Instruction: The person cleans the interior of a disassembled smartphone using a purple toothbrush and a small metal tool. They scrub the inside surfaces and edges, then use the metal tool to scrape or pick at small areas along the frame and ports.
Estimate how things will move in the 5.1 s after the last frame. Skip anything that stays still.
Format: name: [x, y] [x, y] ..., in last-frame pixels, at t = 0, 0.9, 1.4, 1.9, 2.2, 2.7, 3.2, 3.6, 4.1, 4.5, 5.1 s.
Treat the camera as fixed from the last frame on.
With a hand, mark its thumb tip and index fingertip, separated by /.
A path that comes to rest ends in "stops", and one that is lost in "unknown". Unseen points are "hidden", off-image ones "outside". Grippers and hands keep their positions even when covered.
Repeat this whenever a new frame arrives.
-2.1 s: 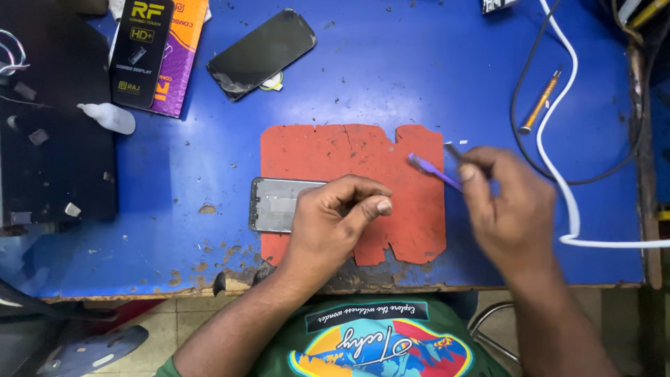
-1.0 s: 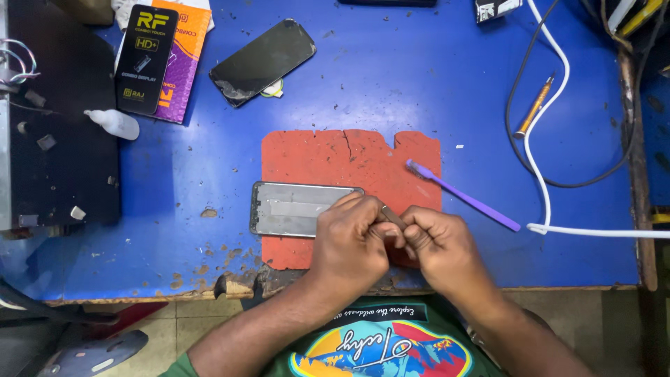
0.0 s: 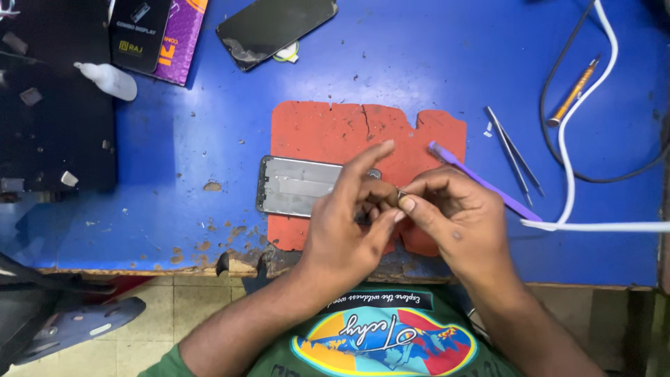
disassembled smartphone frame: [309, 187] [323, 195] [352, 153] [357, 159] [358, 162] [354, 133] [353, 155] [348, 179] [350, 200] [350, 204] [353, 220]
small metal blade: [401, 195] [421, 197] [386, 194] [370, 198] [371, 198] [372, 199] [373, 200] [374, 201] [374, 204] [376, 201] [376, 207]
left hand: [402, 212]/[386, 145] [310, 236]/[272, 151] [350, 109]/[359, 77] [347, 105]/[360, 94] [351, 106]/[365, 99] [359, 148]/[357, 114] [359, 170]/[352, 127] [355, 201]/[345, 150] [365, 241]/[353, 177] [363, 249]/[353, 180] [371, 269]/[361, 202]
right hand: [408, 200]/[407, 191] [431, 204]/[424, 192] [400, 198]/[396, 188] [383, 204]/[382, 195] [382, 205]/[382, 194] [381, 210]/[382, 199] [379, 212]/[382, 197] [380, 207]/[384, 199] [383, 212]/[382, 200] [385, 208]/[385, 196] [384, 219]/[384, 204]

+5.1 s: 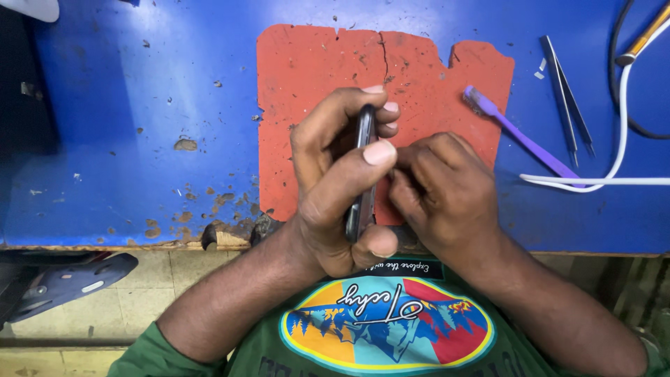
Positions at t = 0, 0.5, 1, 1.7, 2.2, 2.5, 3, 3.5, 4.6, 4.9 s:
disassembled smartphone frame: [362, 183] [360, 199] [359, 210] [359, 217] [353, 202] [352, 196] [362, 200] [352, 199] [348, 199] [362, 209]
small metal blade: [385, 161] [385, 168] [383, 176] [385, 174] [380, 193] [381, 196] [383, 183] [385, 169] [383, 159] [386, 171]
left hand: [386, 249]/[375, 159] [388, 269]/[369, 180] [389, 231]/[375, 189] [383, 229]/[373, 205] [383, 227]/[373, 203] [383, 221]/[371, 197] [361, 246]/[371, 150] [355, 254]/[354, 154] [352, 252]/[349, 169] [384, 286]/[384, 252]
right hand: [395, 176]/[396, 157] [394, 173]/[396, 160] [391, 184]/[395, 169] [396, 184]/[399, 170] [390, 202]/[393, 188] [392, 204]/[390, 189] [399, 186]/[401, 174] [395, 179]/[394, 162] [393, 169]/[392, 152] [392, 179]/[392, 164]

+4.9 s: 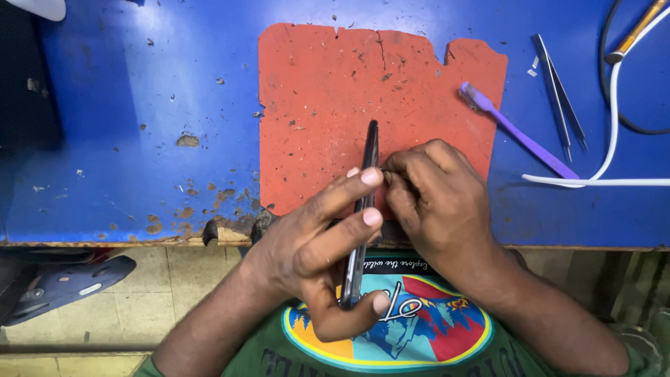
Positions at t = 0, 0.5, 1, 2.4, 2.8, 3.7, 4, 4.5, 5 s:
disassembled smartphone frame: [361, 209] [362, 224] [362, 228] [342, 205] [348, 207] [322, 197] [310, 123] [334, 110] [328, 113]
small metal blade: [384, 172] [382, 173] [381, 171] [385, 162] [384, 166] [409, 158] [408, 157] [360, 167] [361, 176]
left hand: [383, 286]/[385, 252] [375, 293]/[385, 276] [374, 292]/[379, 272] [370, 239]/[345, 266] [370, 251]/[360, 275] [357, 250]/[302, 187] [298, 143]/[279, 34] [315, 77]/[321, 23] [311, 104]/[304, 30]
right hand: [390, 180]/[391, 165] [392, 179]/[393, 167] [392, 177]/[393, 164] [396, 169]/[395, 156] [393, 175]/[393, 161] [422, 166]/[420, 156] [423, 162]/[418, 151] [373, 173]/[371, 160] [374, 183]/[372, 174]

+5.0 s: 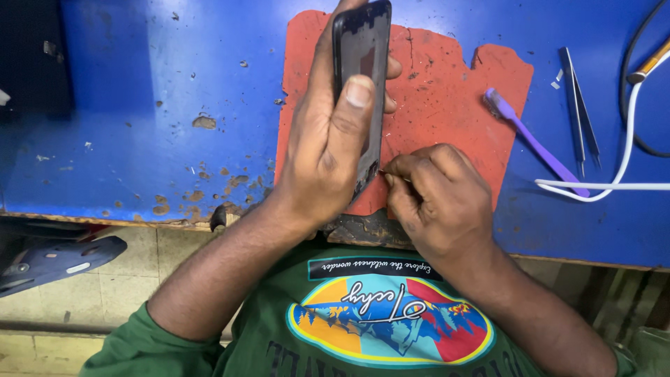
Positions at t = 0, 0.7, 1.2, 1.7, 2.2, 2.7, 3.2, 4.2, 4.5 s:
disassembled smartphone frame: [366, 103] [367, 98] [368, 111] [365, 134] [335, 111] [342, 105] [345, 105] [391, 57] [398, 40]
left hand: [357, 90]/[347, 17] [364, 120]/[348, 36] [364, 158]/[349, 61] [375, 191]/[345, 90] [323, 128]/[303, 45] [337, 90]/[313, 20] [340, 92]/[317, 22] [398, 96]/outside [402, 72]/outside
right hand: [394, 180]/[394, 170] [393, 180]/[393, 170] [389, 183]/[394, 172] [389, 187]/[392, 178] [393, 172]/[396, 166] [393, 177]/[392, 161] [395, 174]/[395, 164] [418, 154]/[417, 143] [411, 145]/[414, 135]

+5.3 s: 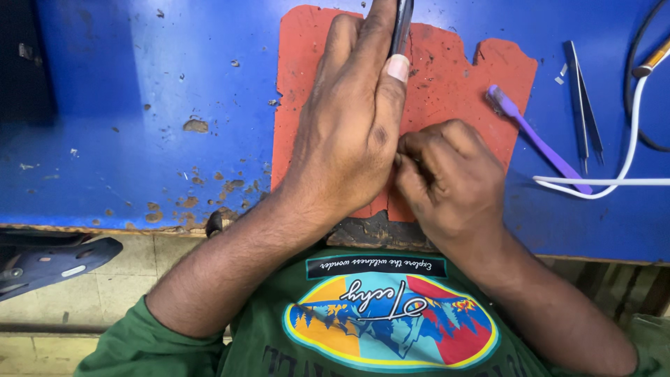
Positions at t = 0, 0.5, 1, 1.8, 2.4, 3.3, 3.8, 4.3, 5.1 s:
disassembled smartphone frame: [401, 31] [401, 31] [401, 33] [401, 32] [399, 34] [346, 115] [359, 118] [366, 100] [389, 163]
small metal blade: hidden hidden hidden hidden hidden [432, 143] [418, 135] [416, 135] [411, 146]
left hand: [392, 70]/outside [393, 67]/outside [388, 70]/outside [387, 72]/outside [386, 71]/outside [354, 157]/[307, 37] [388, 181]/[311, 40] [409, 180]/[302, 13] [410, 211]/[387, 91]
right hand: [404, 160]/[407, 144] [402, 163]/[406, 149] [400, 170]/[403, 159] [398, 178]/[402, 167] [402, 179]/[402, 170] [445, 150]/[443, 140] [428, 143]/[431, 131] [423, 145]/[425, 131] [420, 154]/[423, 142]

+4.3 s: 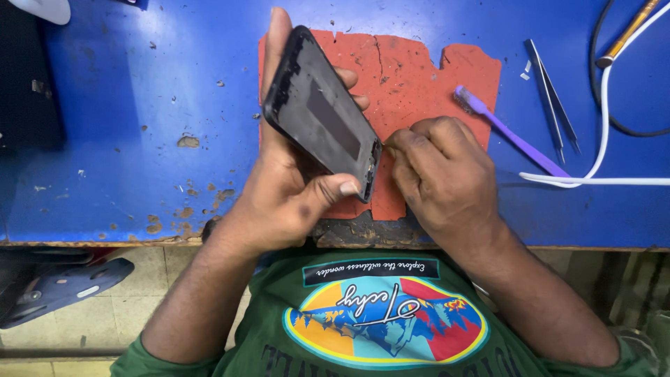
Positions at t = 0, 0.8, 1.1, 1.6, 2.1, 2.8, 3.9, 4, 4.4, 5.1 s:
disassembled smartphone frame: [325, 117] [348, 172] [351, 176] [346, 179] [338, 171] [264, 100] [210, 97] [136, 106] [238, 99] [285, 120]
purple toothbrush: [513, 137] [513, 137] [513, 137] [513, 137] [513, 137] [429, 173] [432, 147] [449, 159] [430, 188] [479, 128]
small metal blade: [384, 146] [382, 156] [385, 150] [376, 193] [383, 194] [392, 195] stops
left hand: [366, 187]/[266, 47] [381, 216]/[328, 110] [380, 214]/[335, 118] [382, 215]/[328, 133] [372, 220]/[293, 118] [262, 102]/[253, 37] [238, 106]/[167, 3] [180, 114]/[115, 3] [250, 112]/[219, 2] [202, 108]/[294, 45]
right hand: [394, 155]/[393, 141] [393, 163]/[393, 152] [394, 159]/[396, 145] [387, 201]/[386, 192] [395, 185]/[395, 176] [445, 195]/[449, 182] [409, 157]/[392, 122] [440, 166]/[434, 138] [405, 174]/[408, 162] [446, 137]/[439, 99]

